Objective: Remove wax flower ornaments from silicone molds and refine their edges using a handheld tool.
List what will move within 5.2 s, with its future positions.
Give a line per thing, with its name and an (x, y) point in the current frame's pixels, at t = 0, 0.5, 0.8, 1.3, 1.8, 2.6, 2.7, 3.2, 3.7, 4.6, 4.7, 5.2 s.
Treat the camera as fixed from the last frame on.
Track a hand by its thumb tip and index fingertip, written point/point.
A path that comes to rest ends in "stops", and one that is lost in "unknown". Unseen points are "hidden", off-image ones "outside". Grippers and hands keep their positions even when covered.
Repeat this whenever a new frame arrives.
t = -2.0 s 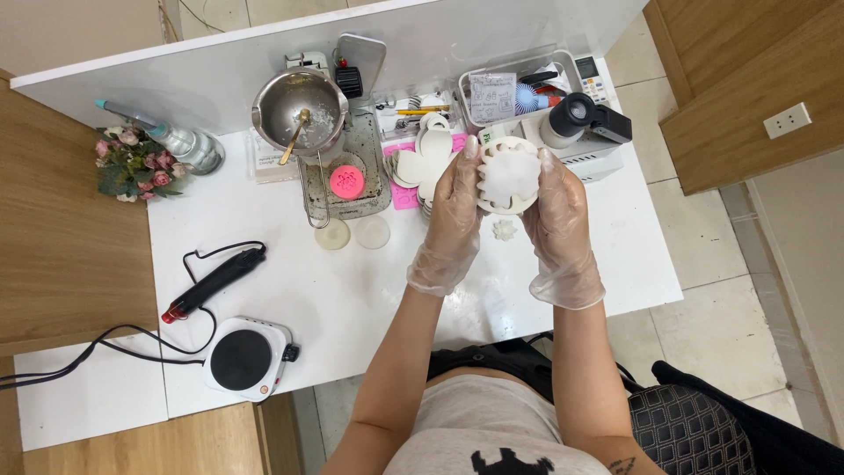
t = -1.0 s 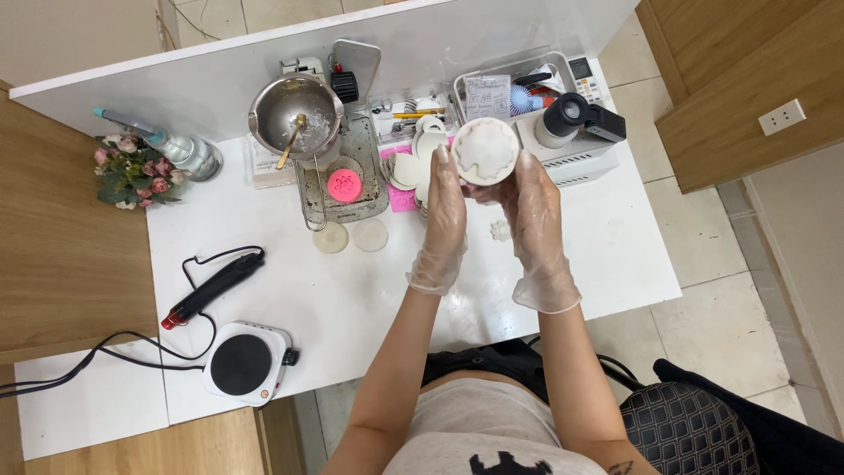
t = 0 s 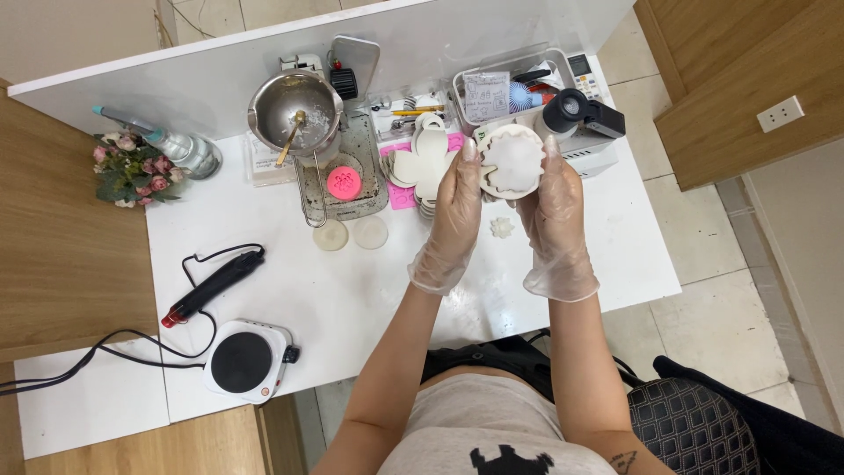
small round white silicone mold: (510, 162) (494, 168) (493, 169) (494, 159) (478, 162) (487, 162) (483, 166) (475, 170) (488, 185) (551, 169) (548, 173) (525, 182)
white wax daisy ornament: (512, 161) (494, 166) (493, 168) (484, 167) (479, 182) (482, 176) (478, 179) (467, 183) (467, 183) (466, 183) (462, 183) (457, 193)
left hand: (467, 151)/(494, 142) (448, 148)/(493, 147) (448, 151)/(491, 149) (445, 151)/(478, 149) (457, 167)/(481, 162) (495, 180)/(472, 152) (491, 179)/(467, 153) (481, 174)/(476, 159) (482, 190)/(483, 167) (444, 169)/(476, 159) (437, 166)/(470, 156) (431, 179)/(460, 166)
right hand: (560, 145)/(510, 152) (522, 167)/(498, 173) (513, 176)/(497, 172) (504, 182)/(508, 161) (492, 185)/(494, 152) (503, 182)/(504, 152) (499, 184)/(501, 154) (490, 187)/(488, 160) (485, 223)/(496, 140) (556, 173)/(560, 135) (565, 168)/(556, 139) (561, 165)/(528, 146)

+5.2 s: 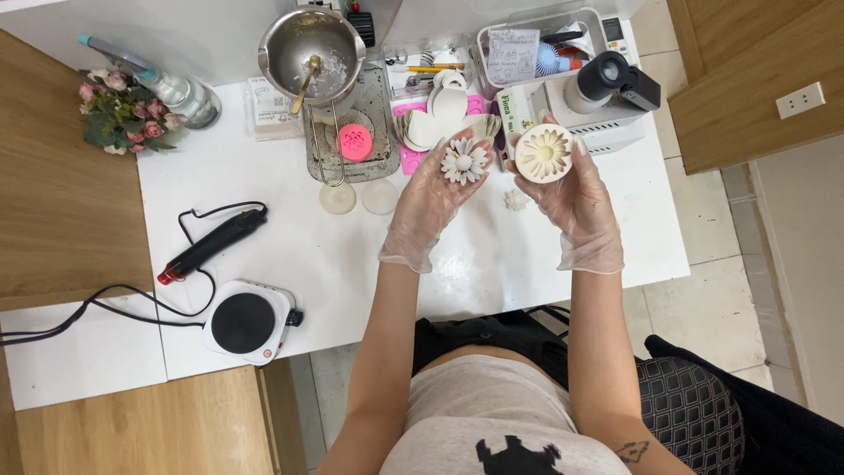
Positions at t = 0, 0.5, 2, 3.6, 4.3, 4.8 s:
small round white silicone mold: (543, 153) (499, 150) hidden (349, 275) stops
white wax daisy ornament: (464, 161) (424, 168) (289, 197) (562, 251) (554, 248) (546, 237)
left hand: (438, 142)/(469, 132) (408, 157)/(440, 146) (311, 211)/(337, 189) (482, 276)/(496, 261) (452, 332)/(465, 316) (493, 306)/(495, 296)
right hand: (578, 138)/(543, 116) (525, 139)/(506, 122) (377, 260)/(380, 240) (526, 271)/(537, 241) (519, 266)/(529, 234) (604, 210)/(611, 194)

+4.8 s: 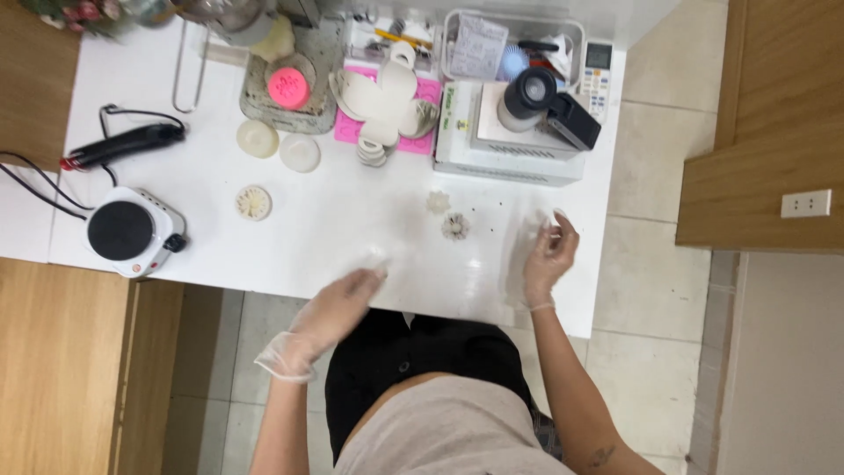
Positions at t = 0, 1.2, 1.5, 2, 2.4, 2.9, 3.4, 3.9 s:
left hand: (356, 264)/(377, 261) (254, 218)/(269, 130) (274, 329)/(297, 183) (375, 412)/(417, 354) (407, 419)/(456, 373) (367, 300)/(393, 296) (341, 98)/(309, 59) (316, 64)/(331, 65)
right hand: (544, 227)/(556, 213) (491, 197)/(485, 198) (376, 191)/(349, 209) (208, 200)/(181, 213) (251, 198)/(215, 213) (387, 232)/(368, 240) (442, 259)/(426, 257) (451, 266)/(436, 262)

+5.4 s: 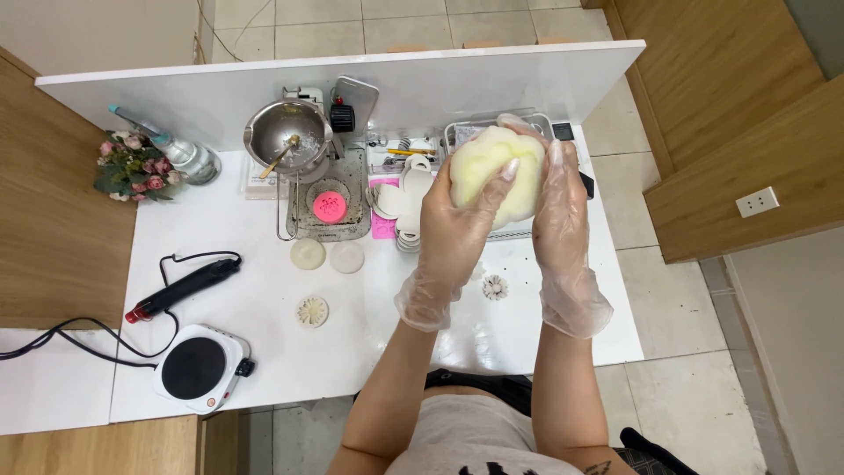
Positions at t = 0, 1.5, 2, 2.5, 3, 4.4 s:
translucent silicone mold with yellow wax flower: (497, 177) (484, 210) (480, 200) (479, 202) stops
left hand: (507, 172)/(489, 141) (499, 211)/(490, 179) (496, 204)/(471, 164) (490, 181)/(481, 167) (494, 192)/(477, 188) (483, 189)/(475, 177)
right hand: (569, 149)/(515, 129) (519, 179)/(502, 181) (513, 171)/(494, 175) (514, 164)/(498, 171) (512, 176)/(500, 184) (509, 174)/(504, 191)

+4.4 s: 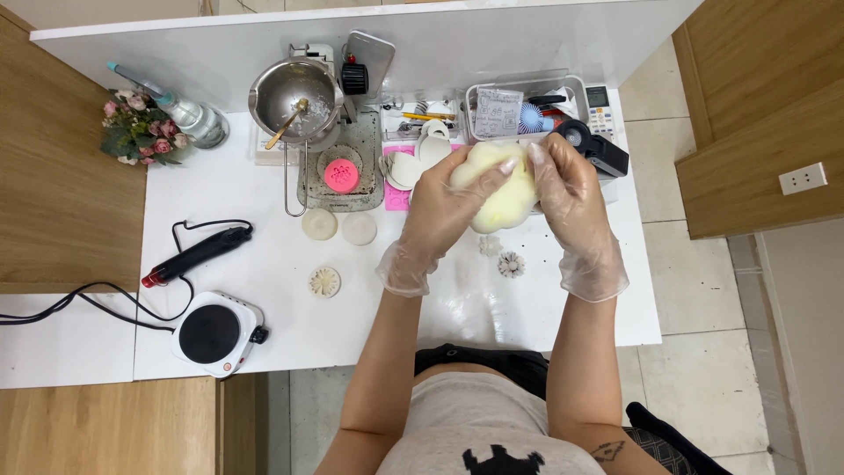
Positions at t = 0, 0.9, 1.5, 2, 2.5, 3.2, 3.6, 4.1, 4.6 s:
translucent silicone mold with yellow wax flower: (494, 186) (490, 173) (487, 179) (476, 149) (471, 161) (465, 166) (478, 185) (484, 194) (472, 167)
left hand: (505, 167)/(497, 152) (498, 151)/(484, 142) (493, 154)/(489, 147) (464, 143)/(464, 131) (476, 139)/(459, 131) (462, 138)/(468, 135) (491, 169)/(475, 146) (497, 199)/(484, 156) (472, 149)/(467, 139)
right hand: (535, 151)/(528, 170) (529, 142)/(520, 159) (533, 151)/(522, 170) (521, 136)/(517, 164) (507, 144)/(498, 171) (515, 149)/(505, 173) (515, 148)/(509, 170) (531, 153)/(518, 176) (521, 144)/(511, 170)

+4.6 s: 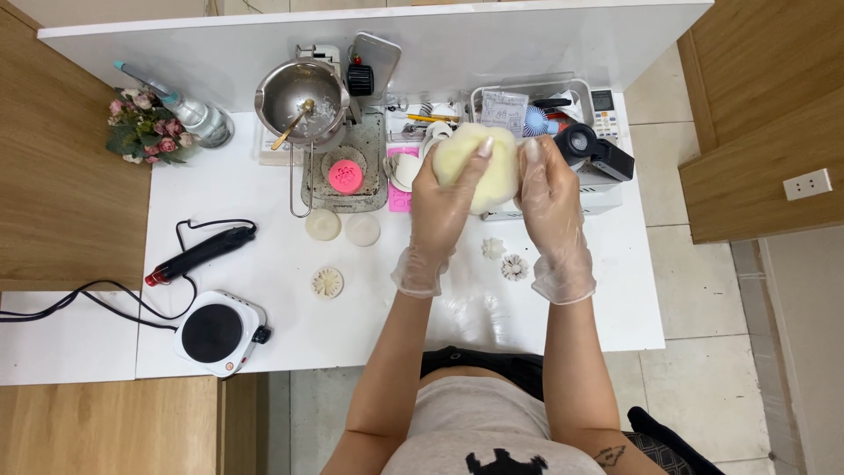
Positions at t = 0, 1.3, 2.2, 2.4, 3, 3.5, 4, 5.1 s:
translucent silicone mold with yellow wax flower: (477, 166) (478, 183) (473, 195) (478, 184) (473, 171) (473, 180) (473, 184) (472, 196)
left hand: (478, 148)/(473, 137) (487, 157)/(478, 147) (479, 164)/(475, 159) (467, 156)/(469, 156) (448, 143)/(454, 138) (433, 144)/(450, 146) (432, 153)/(452, 162) (433, 163)/(447, 176)
right hand: (529, 144)/(516, 170) (526, 160)/(498, 179) (521, 166)/(500, 186) (527, 155)/(501, 175) (508, 150)/(491, 157) (523, 150)/(503, 167) (522, 151)/(500, 159) (509, 168)/(495, 173)

